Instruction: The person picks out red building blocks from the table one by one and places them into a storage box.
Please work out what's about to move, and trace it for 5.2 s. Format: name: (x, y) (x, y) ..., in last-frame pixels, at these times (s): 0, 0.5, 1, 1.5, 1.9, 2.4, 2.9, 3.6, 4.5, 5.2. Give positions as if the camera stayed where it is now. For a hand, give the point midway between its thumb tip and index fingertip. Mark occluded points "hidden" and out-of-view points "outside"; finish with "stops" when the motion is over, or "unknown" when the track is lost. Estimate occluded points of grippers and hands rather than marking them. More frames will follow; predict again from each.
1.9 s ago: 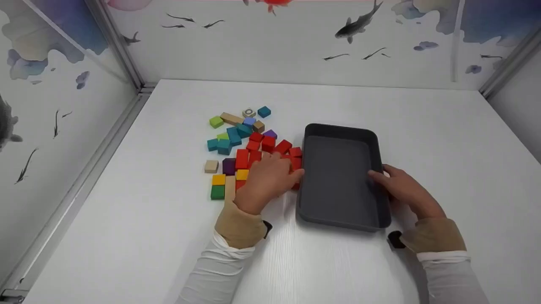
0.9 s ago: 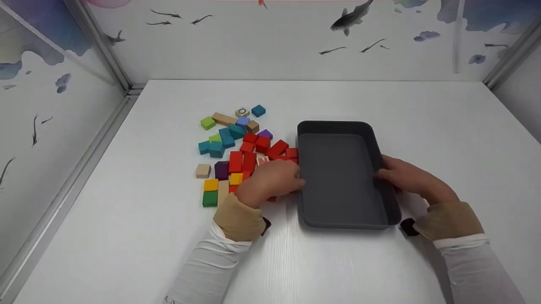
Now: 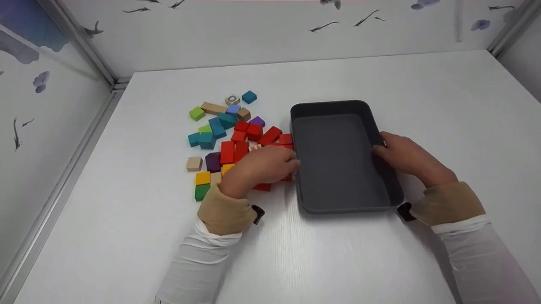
thick red rectangular block: (287, 177) (287, 177) (287, 177) (287, 177) (284, 172) (285, 168) (292, 145) (329, 149) (326, 179) (327, 179)
left hand: (301, 169) (275, 154) (276, 162) (286, 175) (286, 174) (286, 172) (292, 155) (329, 158) (327, 181) (328, 183)

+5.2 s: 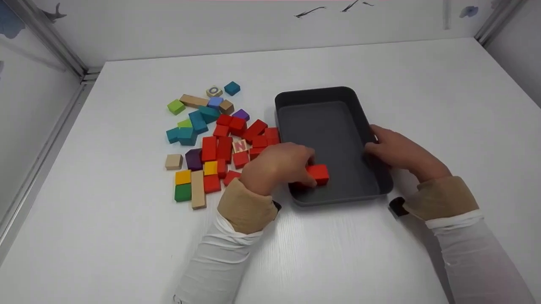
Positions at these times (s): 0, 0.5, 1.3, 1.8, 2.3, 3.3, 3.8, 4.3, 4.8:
flat red rectangular block: (256, 152) (256, 152) (256, 152) (256, 152) (273, 157) (277, 134) (290, 126) (311, 147) (311, 158)
left hand: (316, 179) (315, 159) (275, 144) (275, 154) (274, 161) (278, 142) (295, 131) (314, 148) (315, 157)

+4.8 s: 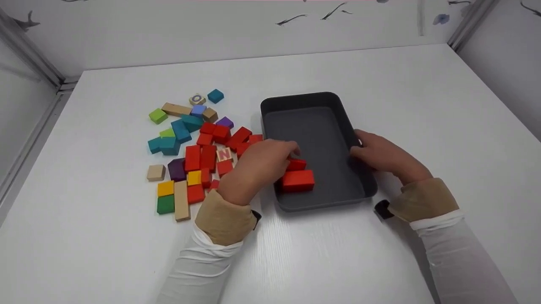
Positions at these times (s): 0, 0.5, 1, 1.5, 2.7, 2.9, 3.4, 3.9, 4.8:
flat red rectangular block: (294, 165) (293, 167) (294, 167) (293, 169) (288, 179) stops
left hand: (299, 163) (295, 168) (295, 169) (295, 170) (296, 167) (288, 162) (256, 150) (256, 155) (257, 158)

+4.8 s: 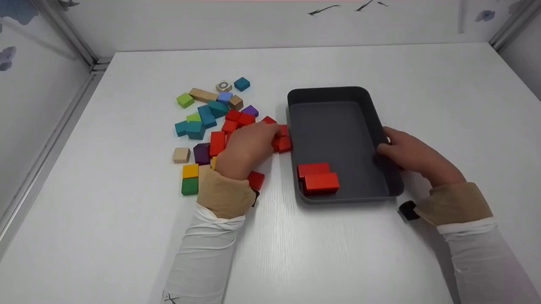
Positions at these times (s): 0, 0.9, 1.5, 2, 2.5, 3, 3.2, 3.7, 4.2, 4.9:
red cube: (276, 144) (285, 133) (298, 141) (305, 144) (306, 149) (307, 157) (308, 158) stops
left hand: (281, 149) (291, 140) (305, 146) (313, 150) (313, 153) (312, 161) (313, 162) (313, 164) (314, 161) (305, 145)

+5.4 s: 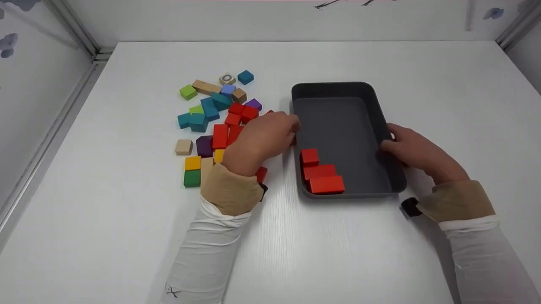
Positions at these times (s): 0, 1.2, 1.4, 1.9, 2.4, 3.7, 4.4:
small red square block: hidden hidden hidden hidden (294, 139) (311, 138) (311, 143)
left hand: (301, 138) (295, 148) (295, 146) (295, 149) (296, 147) (318, 141) (316, 147)

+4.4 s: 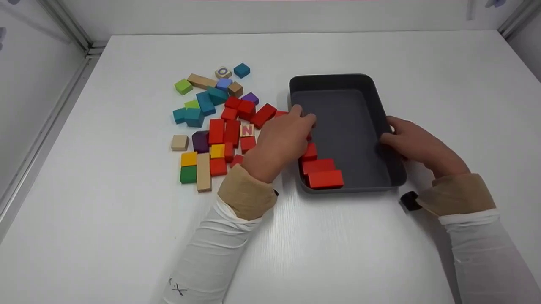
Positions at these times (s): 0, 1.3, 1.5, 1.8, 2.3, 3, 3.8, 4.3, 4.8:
left hand: (314, 141) (313, 150) (313, 149) (314, 145) (306, 136) (262, 124) (232, 124) stops

